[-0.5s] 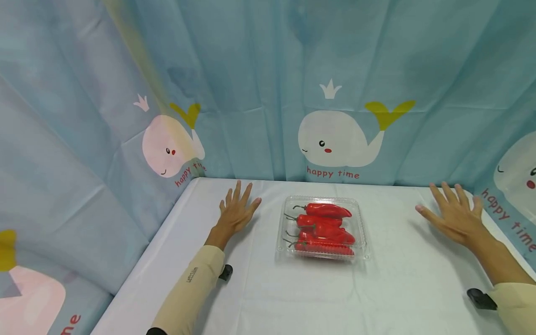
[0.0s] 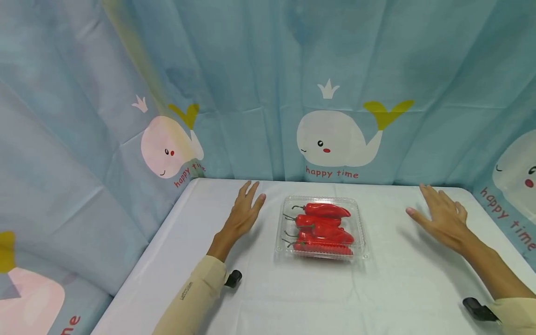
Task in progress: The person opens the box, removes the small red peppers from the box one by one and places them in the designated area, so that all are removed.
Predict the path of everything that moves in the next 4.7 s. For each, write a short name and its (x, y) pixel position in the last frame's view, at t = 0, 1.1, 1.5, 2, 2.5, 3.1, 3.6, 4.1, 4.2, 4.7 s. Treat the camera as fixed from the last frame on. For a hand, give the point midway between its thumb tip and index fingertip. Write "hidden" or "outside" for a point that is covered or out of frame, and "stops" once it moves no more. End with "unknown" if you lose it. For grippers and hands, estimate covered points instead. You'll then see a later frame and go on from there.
left hand: (256, 189) (268, 207) (271, 211) (271, 216) (273, 218) (275, 229) (275, 236) stops
right hand: (415, 198) (396, 210) (391, 215) (384, 219) (373, 228) (364, 239) stops

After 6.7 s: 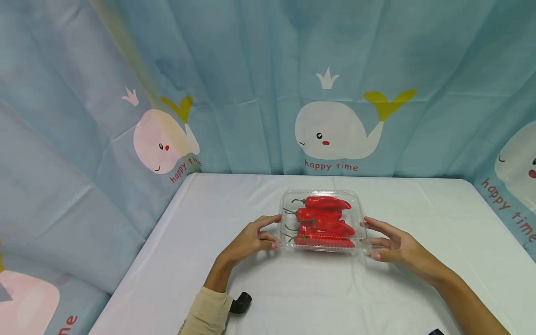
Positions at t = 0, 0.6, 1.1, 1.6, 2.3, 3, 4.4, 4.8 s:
left hand: (273, 232) (273, 229) (273, 230) (273, 230) (273, 230) (272, 230) (269, 219) (273, 223)

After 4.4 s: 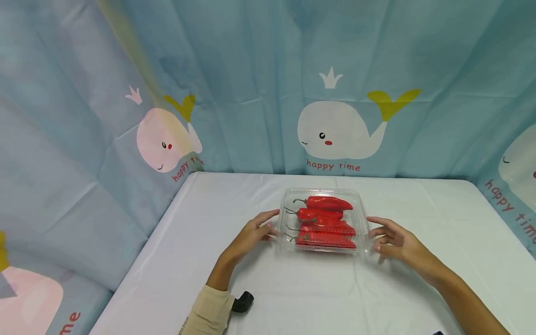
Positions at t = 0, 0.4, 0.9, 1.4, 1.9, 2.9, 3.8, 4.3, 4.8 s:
right hand: (369, 233) (369, 229) (368, 217) (365, 206) (362, 194) (355, 189) (359, 191) (356, 191) (341, 201)

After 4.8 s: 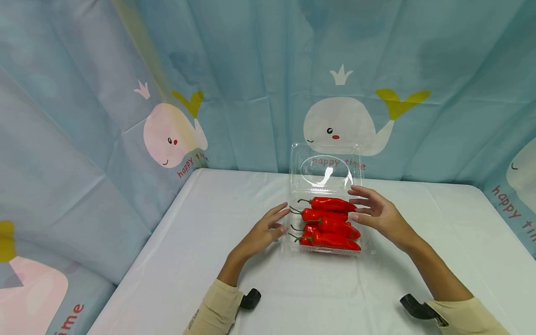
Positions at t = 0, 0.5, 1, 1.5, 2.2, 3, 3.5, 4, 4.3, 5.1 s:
red pepper: (339, 227) (339, 227) (339, 227) (339, 227) (337, 225) (337, 224) (338, 223) (342, 219) (347, 216) (356, 213)
right hand: (348, 202) (338, 213) (333, 219) (329, 221) (328, 222) (327, 223) (329, 222) (334, 215) (338, 208) (353, 200)

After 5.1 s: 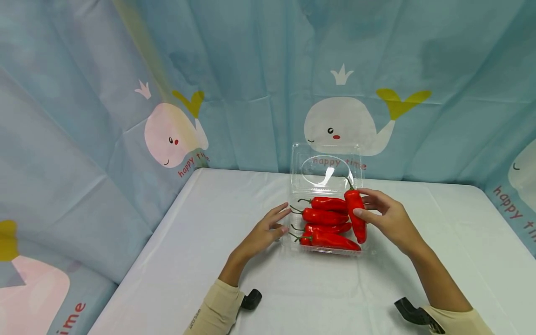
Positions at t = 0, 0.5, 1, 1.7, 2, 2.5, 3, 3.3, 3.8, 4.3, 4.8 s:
red pepper: (357, 213) (368, 210) (382, 207) (388, 214) (389, 218) (388, 223) stops
right hand: (353, 200) (367, 195) (382, 193) (386, 199) (387, 203) (386, 208) (385, 210) (385, 210) (386, 213) (388, 211) (390, 203)

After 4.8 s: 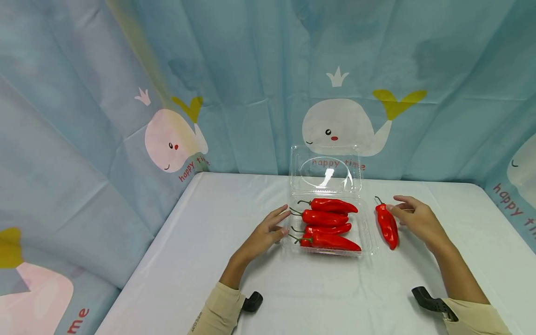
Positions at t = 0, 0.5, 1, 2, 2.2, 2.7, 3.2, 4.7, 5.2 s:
red pepper: (333, 242) (333, 242) (333, 242) (333, 242) (333, 242) (333, 242) (332, 241) (336, 236) (342, 223)
right hand: (389, 203) (385, 196) (370, 198) (335, 225) (331, 230) (325, 236) (324, 239) (330, 234) (340, 219)

